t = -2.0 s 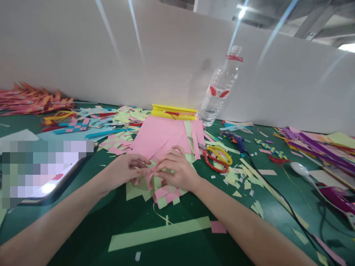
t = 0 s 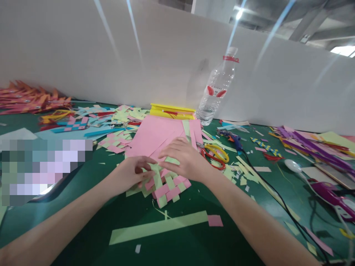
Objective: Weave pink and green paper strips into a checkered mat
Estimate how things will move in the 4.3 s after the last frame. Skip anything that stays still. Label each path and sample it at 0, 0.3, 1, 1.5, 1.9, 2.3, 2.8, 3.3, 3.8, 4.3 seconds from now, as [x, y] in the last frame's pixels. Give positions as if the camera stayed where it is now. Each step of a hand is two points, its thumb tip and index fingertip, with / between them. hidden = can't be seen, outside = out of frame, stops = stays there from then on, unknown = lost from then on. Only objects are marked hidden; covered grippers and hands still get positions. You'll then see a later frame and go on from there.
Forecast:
left hand: [155, 173]/[155, 167] [157, 170]/[155, 169] [155, 170]/[155, 165] [154, 166]/[155, 158] [168, 190]/[174, 171] [164, 189]/[171, 173] [167, 194]/[172, 170] [166, 182]/[176, 177] [165, 181]/[173, 179] [167, 177]/[172, 180]
right hand: [159, 166]/[159, 162] [170, 173]/[164, 166] [177, 178]/[174, 173] [181, 178]/[177, 174] [180, 177]/[177, 174] [181, 178]/[179, 174] [180, 177]/[177, 171] [180, 177]/[178, 173] [176, 174]/[172, 168] [179, 162]/[177, 159]

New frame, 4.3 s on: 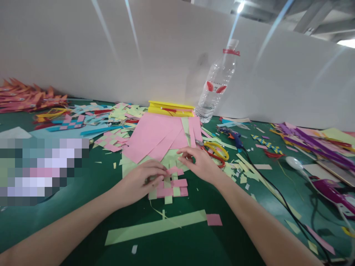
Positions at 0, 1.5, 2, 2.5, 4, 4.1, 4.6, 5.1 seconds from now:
left hand: [164, 176]/[170, 179] [162, 171]/[167, 177] [162, 180]/[169, 182] [165, 195]/[170, 171] [166, 201]/[174, 175] [166, 199]/[173, 175] [162, 182]/[166, 167] [169, 197]/[176, 175]
right hand: [177, 161]/[176, 157] [176, 182]/[175, 179] [178, 184]/[175, 180] [177, 179]/[177, 162] [182, 197]/[183, 179] [182, 198]/[184, 179] [182, 196]/[185, 178] [178, 199]/[181, 183]

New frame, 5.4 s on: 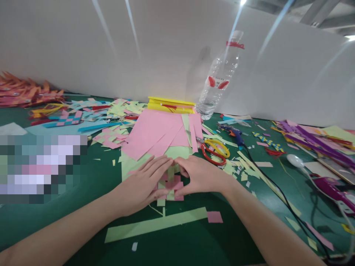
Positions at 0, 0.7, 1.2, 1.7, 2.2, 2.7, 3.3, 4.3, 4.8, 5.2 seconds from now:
pink and green woven paper mat: [168, 185] [161, 186] [159, 185] [163, 183] [162, 183] [162, 184] [165, 181] stops
left hand: [170, 191]/[176, 163] [148, 190]/[144, 181] [147, 194]/[142, 181] [150, 195]/[143, 177] [148, 199]/[143, 182] [149, 198]/[144, 183] [158, 197]/[159, 173] [158, 196]/[159, 175] stops
right hand: [173, 200]/[178, 176] [160, 210]/[158, 176] [158, 208]/[156, 174] [161, 203]/[159, 166] [161, 202]/[156, 169] [158, 206]/[156, 167] [173, 199]/[174, 170] [173, 199]/[174, 170] [169, 200]/[171, 173] [167, 201]/[171, 171]

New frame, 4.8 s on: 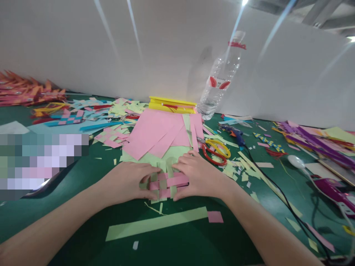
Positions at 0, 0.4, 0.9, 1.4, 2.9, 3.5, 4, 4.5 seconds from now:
pink and green woven paper mat: [166, 182] [165, 183] [166, 182] [166, 182] [164, 183] [165, 183] [166, 182] [165, 160]
left hand: [157, 194]/[160, 175] [156, 195]/[160, 174] [160, 195]/[162, 179] [157, 176]/[152, 176] [149, 171]/[149, 171] [156, 196]/[167, 181] [159, 181]/[165, 186] [160, 163]/[158, 169]
right hand: [170, 199]/[172, 173] [168, 200]/[171, 171] [173, 200]/[174, 172] [170, 195]/[172, 169] [169, 201]/[173, 185] [171, 189]/[178, 187] [173, 178]/[173, 184] [171, 178]/[164, 161]

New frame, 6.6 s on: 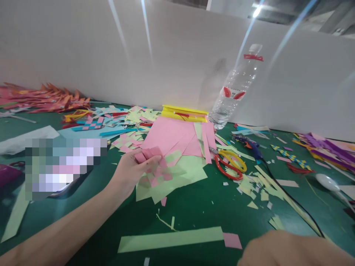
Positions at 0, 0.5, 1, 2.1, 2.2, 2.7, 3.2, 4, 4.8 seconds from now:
pink and green woven paper mat: hidden [159, 165] [160, 165] [165, 170] [165, 166] [166, 166] [163, 165] [166, 169] [167, 175]

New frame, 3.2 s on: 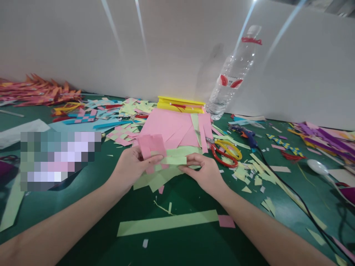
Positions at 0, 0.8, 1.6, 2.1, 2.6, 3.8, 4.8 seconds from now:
pink and green woven paper mat: [159, 155] [161, 158] [163, 163] [177, 154] [176, 155] [175, 155] [170, 162]
left hand: [164, 156]/[159, 158] [166, 158]/[164, 161] [169, 161]/[162, 175] [169, 168]/[166, 160] [170, 169]/[160, 176] [170, 167]/[161, 176] [166, 160]/[164, 166]
right hand: [180, 168]/[182, 164] [180, 164]/[184, 173] [173, 178]/[176, 160] [186, 158]/[186, 160] [185, 160]/[186, 162] [184, 161]/[184, 163] [180, 167]/[178, 169]

